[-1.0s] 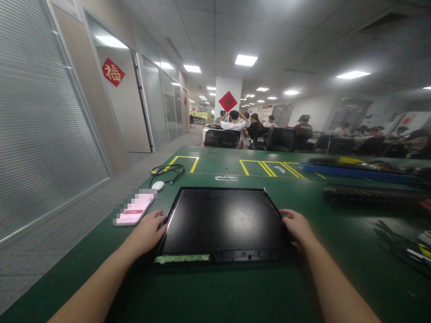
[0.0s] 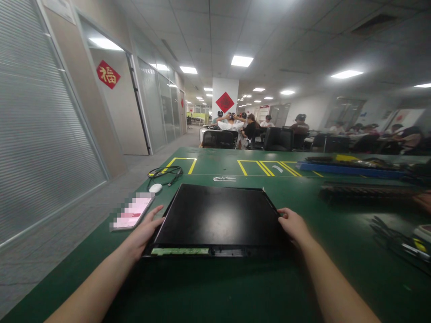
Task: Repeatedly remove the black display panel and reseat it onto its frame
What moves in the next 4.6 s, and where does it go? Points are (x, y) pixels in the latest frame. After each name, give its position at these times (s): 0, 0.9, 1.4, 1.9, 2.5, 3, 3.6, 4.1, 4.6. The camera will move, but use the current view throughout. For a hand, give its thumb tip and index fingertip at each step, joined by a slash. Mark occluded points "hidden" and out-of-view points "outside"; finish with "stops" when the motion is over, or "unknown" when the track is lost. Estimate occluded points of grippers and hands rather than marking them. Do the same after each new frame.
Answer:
black display panel: (220, 214) (219, 210) (223, 200) (279, 183) (291, 189) (300, 195) (251, 187) (228, 202) (215, 205)
left hand: (171, 220)/(165, 207) (176, 217)/(178, 202) (160, 207)/(163, 197) (180, 231)/(181, 219) (178, 236)/(182, 226) (178, 236)/(182, 225) (162, 203)/(175, 202) (157, 212)/(158, 203) (149, 211)/(154, 201)
right hand: (282, 220)/(277, 213) (275, 213)/(274, 209) (284, 206)/(280, 204) (298, 203)/(301, 199) unknown

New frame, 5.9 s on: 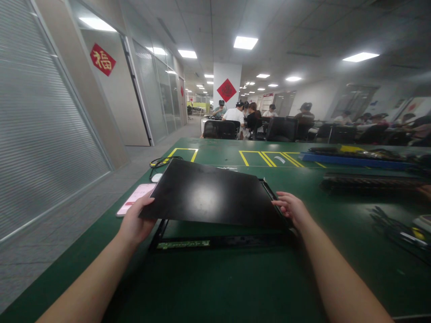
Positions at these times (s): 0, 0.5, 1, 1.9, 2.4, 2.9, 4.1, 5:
black display panel: (213, 193) (220, 196) (221, 197) (221, 198) (221, 198) stops
left hand: (158, 199)/(163, 186) (167, 202)/(173, 188) (170, 203)/(174, 191) (170, 204)/(175, 193) (172, 204)/(178, 193) (175, 204)/(178, 194) stops
right hand: (277, 198)/(277, 193) (281, 198)/(280, 197) (281, 199)/(281, 198) (281, 201)/(279, 201) (281, 202)/(279, 202) stops

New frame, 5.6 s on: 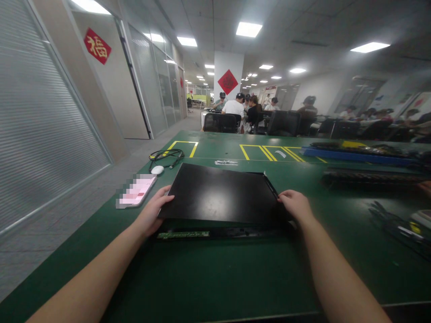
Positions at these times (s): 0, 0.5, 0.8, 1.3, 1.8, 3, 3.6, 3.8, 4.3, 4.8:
left hand: (176, 196)/(177, 187) (176, 192)/(178, 185) (176, 196)/(178, 186) (175, 197)/(177, 187) (176, 196)/(178, 187) (177, 196)/(179, 186) (177, 203)/(175, 197) stops

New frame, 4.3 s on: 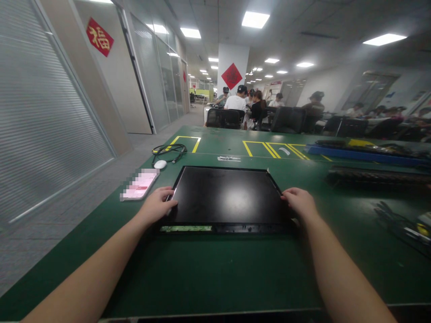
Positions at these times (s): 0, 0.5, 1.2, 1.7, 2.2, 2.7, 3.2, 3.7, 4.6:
left hand: (177, 201)/(178, 196) (178, 200)/(178, 195) (180, 212)/(180, 196) (177, 219)/(182, 196) (175, 222)/(185, 199) (177, 221)/(185, 202) (177, 220)/(186, 204) (179, 217)/(181, 209) (170, 202)/(177, 199)

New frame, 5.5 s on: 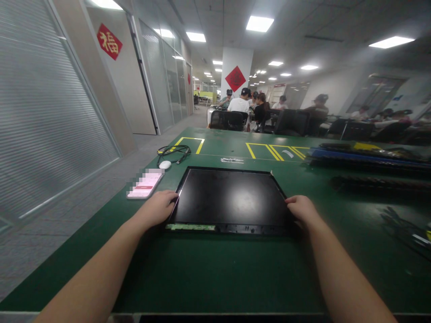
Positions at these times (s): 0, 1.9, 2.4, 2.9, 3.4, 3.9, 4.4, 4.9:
left hand: (175, 203)/(182, 200) (180, 189)/(185, 182) (179, 194)/(183, 184) (180, 194)/(183, 185) (179, 194)/(185, 186) (183, 195)/(183, 187) stops

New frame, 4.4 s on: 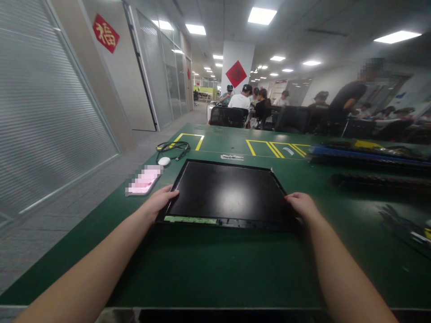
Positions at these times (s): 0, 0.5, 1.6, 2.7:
left hand: (181, 193)/(182, 184) (182, 192)/(182, 184) (182, 188)/(171, 176) (184, 190)/(182, 176)

